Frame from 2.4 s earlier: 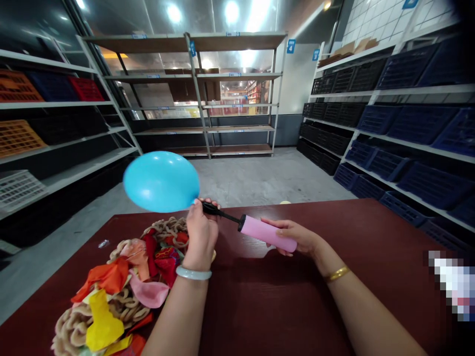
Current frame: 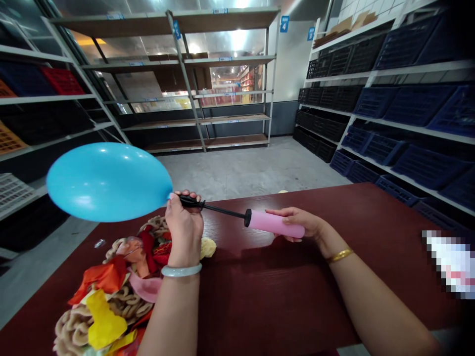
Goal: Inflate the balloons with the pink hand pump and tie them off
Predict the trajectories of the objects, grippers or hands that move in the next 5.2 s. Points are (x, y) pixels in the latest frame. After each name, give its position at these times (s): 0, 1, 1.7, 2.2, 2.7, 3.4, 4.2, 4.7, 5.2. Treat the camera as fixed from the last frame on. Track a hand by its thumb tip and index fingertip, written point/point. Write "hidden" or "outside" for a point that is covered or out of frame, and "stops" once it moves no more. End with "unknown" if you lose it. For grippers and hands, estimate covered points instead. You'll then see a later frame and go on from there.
pink hand pump: (263, 222) (265, 222) (257, 221) (252, 225) (249, 227) (256, 231) (257, 236) (252, 249) (256, 242)
light blue balloon: (110, 182) (92, 185) (160, 166) (153, 165) (123, 173) (187, 156) (167, 150) (189, 161) (164, 133)
left hand: (173, 191)/(180, 195) (171, 192)/(175, 196) (214, 195)/(216, 198) (208, 197)/(208, 198) (203, 196)/(202, 197) (198, 195)/(196, 194) (209, 197)/(210, 200) (211, 198)/(214, 202) (188, 195)/(193, 200)
right hand: (282, 222)/(264, 211) (285, 221)/(267, 211) (272, 226)/(255, 211) (267, 234)/(249, 220) (264, 235)/(246, 221) (272, 239)/(260, 230) (266, 248)/(260, 228) (239, 239)/(236, 224) (185, 237)/(180, 227)

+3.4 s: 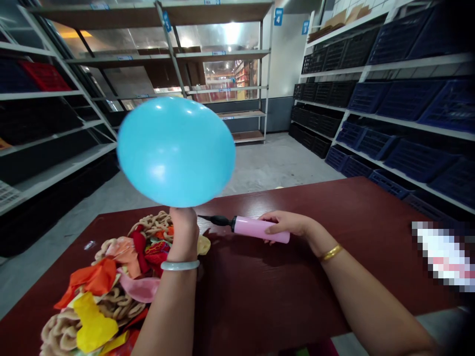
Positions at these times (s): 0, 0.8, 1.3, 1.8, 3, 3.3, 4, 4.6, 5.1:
pink hand pump: (250, 227) (249, 233) (241, 247) (247, 237) stops
light blue balloon: (177, 152) (155, 147) (179, 157) (151, 128) (198, 163) (195, 150) (218, 162) (242, 168) (254, 173)
beige elastic band: hidden hidden hidden hidden (218, 195) (221, 196) (225, 199) (234, 198) (231, 197)
left hand: (190, 192)/(188, 191) (201, 194)/(202, 197) (203, 196)/(206, 199) (179, 193)/(184, 197) (218, 196)/(218, 197) (220, 197)/(219, 201) (221, 200)/(221, 206) (235, 207)/(236, 214) (242, 206)/(242, 215)
right hand: (266, 234)/(254, 226) (261, 243)/(254, 224) (233, 235)/(230, 220) (178, 236)/(173, 226) (224, 194)/(222, 198) (229, 200)/(228, 205) (233, 200)/(228, 202) (237, 192)/(229, 196) (231, 181)/(226, 184)

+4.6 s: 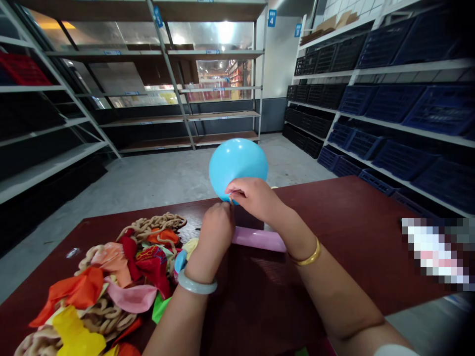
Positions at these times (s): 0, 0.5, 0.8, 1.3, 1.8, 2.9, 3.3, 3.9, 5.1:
light blue balloon: (238, 168) (251, 173) (240, 165) (221, 151) (227, 155) (234, 170) (230, 149) (200, 146) (217, 175)
beige elastic band: (231, 199) (228, 198) (227, 197) (225, 196) (226, 199) (197, 202) (224, 197) (227, 199) (217, 195)
right hand: (234, 193)/(226, 196) (228, 181)/(223, 184) (197, 202)/(193, 205) (229, 207)/(222, 206) (229, 198)/(229, 205) (207, 198)/(208, 211) (226, 205)/(219, 206) (223, 193)/(227, 202) (220, 193)/(218, 198)

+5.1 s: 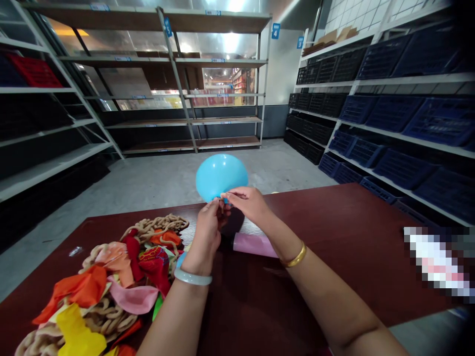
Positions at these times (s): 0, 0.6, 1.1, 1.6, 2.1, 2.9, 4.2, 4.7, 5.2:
light blue balloon: (222, 178) (220, 164) (215, 160) (202, 153) (206, 151) (205, 144) (198, 143) (194, 143) (196, 146)
beige elastic band: (221, 198) (221, 203) (229, 205) (234, 210) (227, 203) (228, 203) (220, 202) (227, 202) (227, 207)
left hand: (221, 198)/(222, 206) (219, 195)/(220, 200) (224, 195)/(229, 200) (232, 200)/(235, 210) (228, 200)/(230, 209) (228, 198)/(231, 208) (217, 195)/(223, 204) (223, 196)/(229, 204) (221, 196)/(227, 204)
right hand: (225, 196)/(222, 201) (223, 202)/(227, 209) (229, 198)/(224, 198) (234, 201)/(234, 203) (230, 196)/(230, 200) (226, 198)/(227, 201) (220, 195)/(221, 197) (230, 190)/(232, 192) (225, 192)/(228, 197)

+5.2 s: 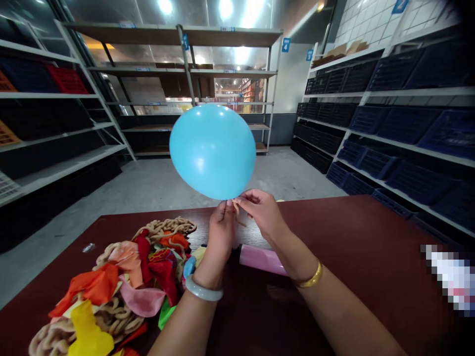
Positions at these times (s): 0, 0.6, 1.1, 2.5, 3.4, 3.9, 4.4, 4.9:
light blue balloon: (213, 152) (220, 174) (215, 159) hidden (245, 198) stops
pale yellow balloon: (198, 254) (198, 254) (198, 254) (198, 254) (201, 260) (224, 219) (247, 207) (235, 212)
beige elastic band: (238, 213) (256, 193) (240, 200) hidden hidden hidden hidden hidden
left hand: (233, 202)/(238, 210) (252, 207)/(249, 224) (235, 201)/(238, 209) (184, 194)/(193, 197) (191, 195)/(197, 198) (220, 199)/(223, 204) (241, 204)/(246, 219) (234, 207)/(236, 204)
right hand: (237, 198)/(240, 203) (261, 183)/(259, 189) (244, 192)/(245, 196) (203, 255)/(203, 247) (207, 257)/(204, 251) (227, 211)/(224, 214) (250, 205)/(254, 205) (248, 235)/(247, 212)

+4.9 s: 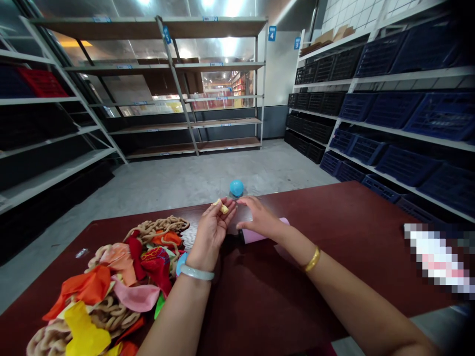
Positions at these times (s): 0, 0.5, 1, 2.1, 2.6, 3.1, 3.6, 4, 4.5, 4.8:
pink hand pump: (252, 234) (248, 220) (239, 229) (242, 230) (241, 230) (242, 225) (220, 221) (226, 220) (237, 222) (246, 225)
pale yellow balloon: (221, 207) (180, 201) (186, 198) (200, 192) (200, 191) (203, 191) (149, 199) (145, 191) (154, 194) (133, 191)
left hand: (222, 202)/(224, 199) (186, 199)/(187, 193) (191, 195)/(194, 190) (214, 194)/(214, 191) (209, 192)/(213, 193) (216, 195)/(217, 193) (165, 196)/(168, 194) (178, 193)/(180, 192) (184, 193)/(187, 194) (171, 194)/(172, 194)
right hand: (238, 228)/(237, 206) (252, 234)/(254, 223) (244, 241)/(247, 232) (242, 235)/(244, 233) (242, 237)/(243, 234) (242, 237)/(246, 231) (246, 236)/(239, 212) (256, 227)/(247, 210) (262, 222)/(252, 206) (271, 217)/(261, 203)

